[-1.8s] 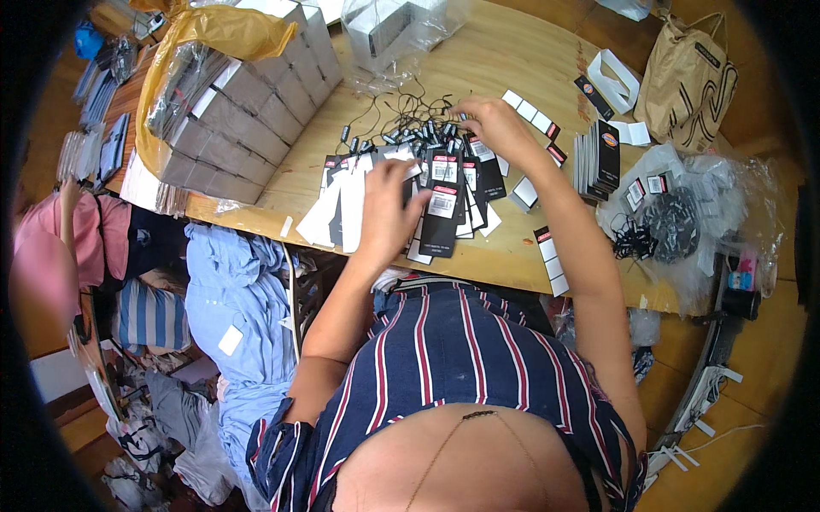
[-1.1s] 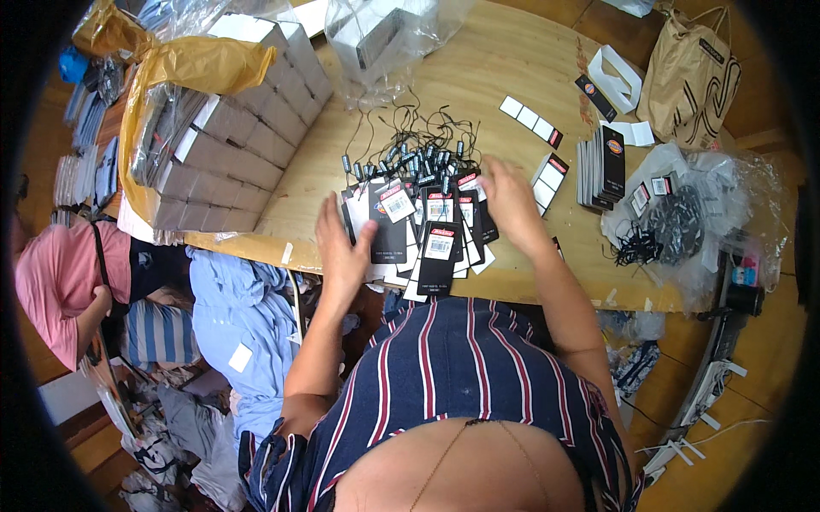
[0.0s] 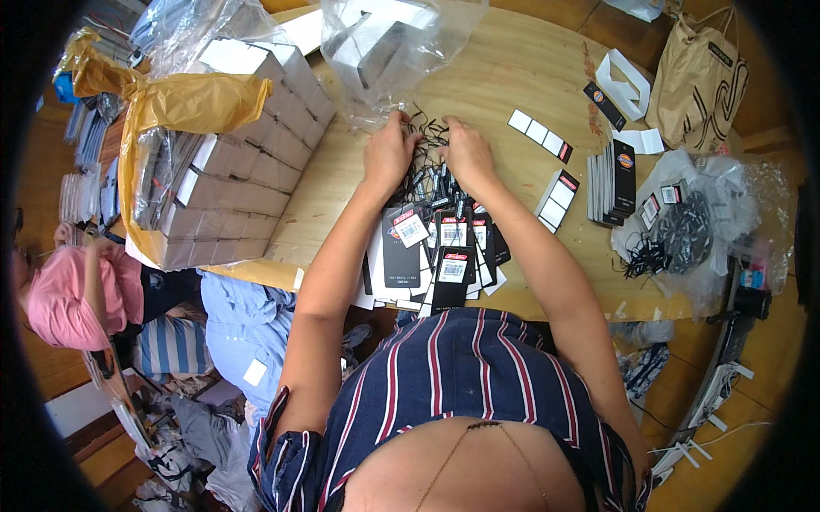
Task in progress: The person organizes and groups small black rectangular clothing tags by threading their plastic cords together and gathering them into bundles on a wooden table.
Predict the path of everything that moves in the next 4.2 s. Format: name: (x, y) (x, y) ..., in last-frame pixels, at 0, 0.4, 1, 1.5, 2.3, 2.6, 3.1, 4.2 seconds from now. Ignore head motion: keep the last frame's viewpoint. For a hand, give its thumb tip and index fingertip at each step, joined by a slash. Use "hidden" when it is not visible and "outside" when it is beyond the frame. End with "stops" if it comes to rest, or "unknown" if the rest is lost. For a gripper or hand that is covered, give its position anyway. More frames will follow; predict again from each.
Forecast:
left hand: (417, 137)/(403, 124) (405, 197)/(399, 178) (416, 211)/(411, 189) (424, 197)/(418, 177) (428, 179)/(403, 140) (427, 179)/(405, 138) (428, 177)/(426, 160) (477, 218)/(467, 186)
right hand: (442, 146)/(449, 122) (429, 154)/(435, 117) (424, 151)/(419, 148) (431, 131)/(427, 128) (441, 154)/(441, 150) (434, 148)/(429, 144) (458, 116)/(449, 104) (470, 154)/(462, 162)

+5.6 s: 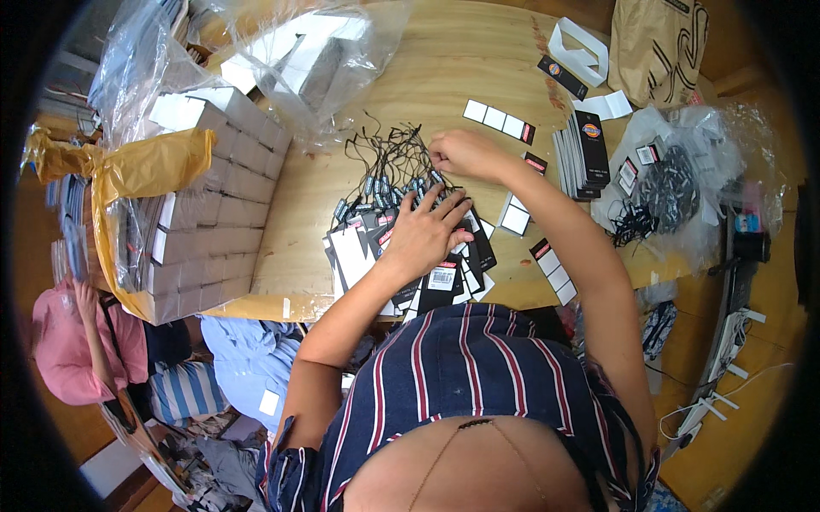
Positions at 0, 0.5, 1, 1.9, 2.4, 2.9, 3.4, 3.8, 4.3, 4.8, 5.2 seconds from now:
left hand: (470, 236)/(467, 203) (469, 234)/(466, 201) (467, 235)/(467, 203) (467, 236)/(465, 212) (409, 168)/(417, 159) (403, 137)/(401, 132) (374, 200)/(364, 184) (356, 185)/(349, 178) (358, 186)/(352, 178) (394, 169)/(392, 160) (381, 173)/(368, 133)
right hand: (442, 164)/(442, 161) (464, 181)/(460, 177) (463, 178)/(462, 176) (464, 158)/(463, 154) (435, 115)/(435, 109) (423, 152)/(447, 158) (381, 171)/(416, 163) (367, 164)/(394, 149) (387, 137)/(388, 144) (396, 127)/(396, 109) (382, 124)/(374, 91)

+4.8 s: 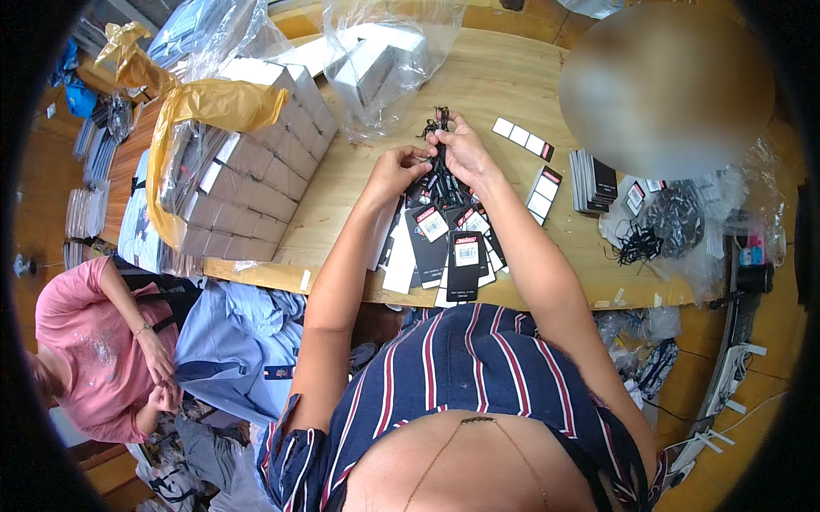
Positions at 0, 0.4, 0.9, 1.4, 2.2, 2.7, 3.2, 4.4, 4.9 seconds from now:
bundle of black clothing tags with cords: (441, 215) (443, 203) (446, 185) (450, 159) (449, 165) (442, 160) (438, 149) (429, 164) (426, 163)
left hand: (428, 167)/(427, 160) (421, 158)/(413, 127) (466, 134)/(453, 117) (462, 110)/(443, 75) (455, 117)/(460, 109) (448, 78)/(453, 102) (427, 51)/(440, 74) (431, 58)/(441, 88) (427, 56)/(442, 78)
right hand: (435, 130)/(437, 115) (430, 114)/(427, 87) (425, 75)/(424, 27) (422, 40)/outside outside outside (491, 38)/(478, 40) (430, 42)/(434, 36) (485, 68)/(474, 72)

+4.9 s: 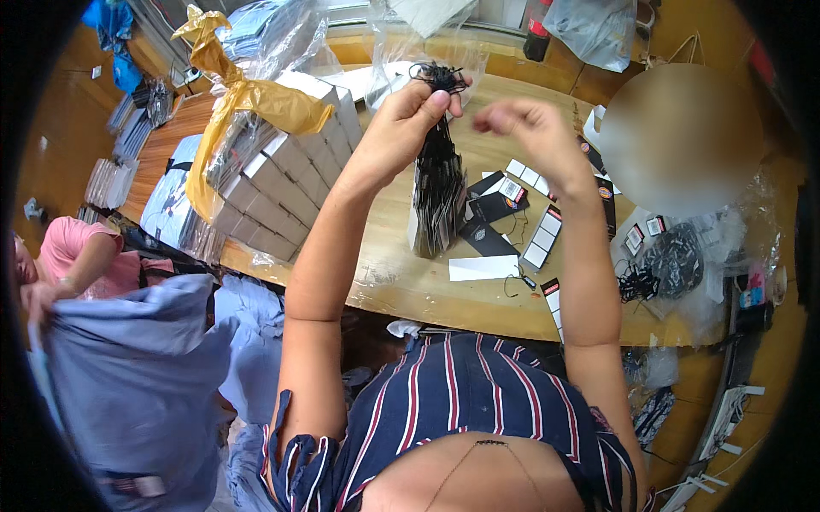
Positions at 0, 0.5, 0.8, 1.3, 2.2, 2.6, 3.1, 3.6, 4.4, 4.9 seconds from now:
bundle of black clothing tags with cords: (438, 179) (434, 202) (448, 201) (444, 213) (426, 216) (434, 213) (428, 185) (411, 188) (418, 173) (417, 190)
left hand: (447, 91)/(457, 111) (425, 74)/(437, 94) (402, 125)/(426, 155) (409, 144)/(427, 165) (402, 118)/(417, 135) (401, 128)/(428, 144) (435, 163)/(405, 128) (428, 163)/(419, 160) (427, 150)/(428, 152) (423, 133)/(430, 140)
right hand: (492, 105)/(484, 108) (422, 138)/(416, 150) (442, 133)/(433, 156) (414, 143)/(415, 168) (413, 181)/(411, 195) (420, 154)/(413, 171) (416, 123)/(404, 137) (401, 80)/(384, 91) (401, 63)/(404, 46) (360, 84)/(369, 57)

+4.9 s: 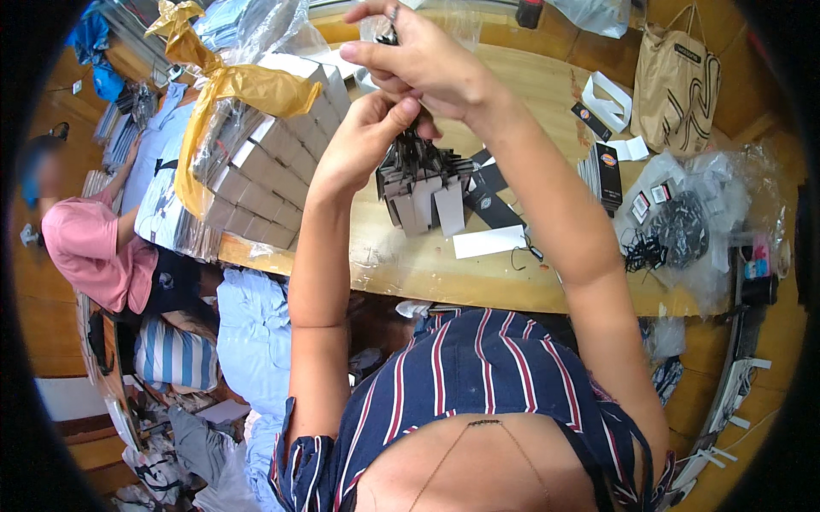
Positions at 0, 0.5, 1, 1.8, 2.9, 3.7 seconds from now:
bundle of black clothing tags with cords: (418, 164) (404, 191) (421, 186) (427, 197) (438, 182) (411, 174)
left hand: (421, 102)/(428, 110) (347, 85)/(365, 103) (371, 112)/(384, 141) (371, 124)/(383, 155) (389, 93)/(406, 128) (335, 114)/(348, 143)
right hand: (349, 54)/(356, 27) (512, 54)/(509, 38) (520, 277)/(522, 275) (445, 127)/(441, 115) (436, 98)/(438, 90) (502, 120)/(498, 117)

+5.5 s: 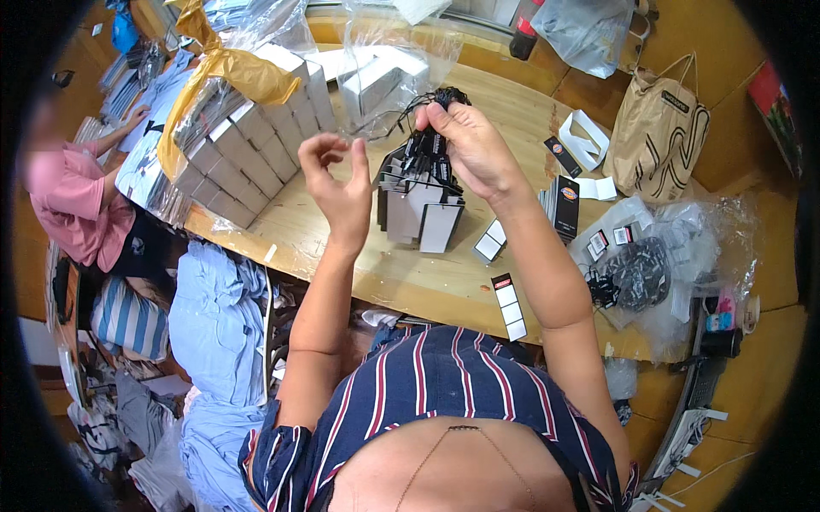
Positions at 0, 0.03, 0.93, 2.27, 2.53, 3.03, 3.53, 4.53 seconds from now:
bundle of black clothing tags with cords: (423, 173) (425, 174) (430, 193) (399, 190) (399, 194) (408, 201) (418, 187) (414, 190)
left hand: (370, 145)/(349, 139) (371, 150)/(351, 148) (431, 166)/(418, 157) (419, 140)/(412, 144) (415, 147)/(414, 145) (441, 169)/(437, 167) (418, 124)/(422, 119) (427, 142)/(423, 126)
right hand: (431, 105)/(419, 128) (431, 105)/(419, 129) (430, 114)/(422, 141) (397, 110)/(394, 133) (406, 100)/(404, 130) (418, 112)/(418, 145) (420, 100)/(415, 135) (437, 87)/(424, 124)

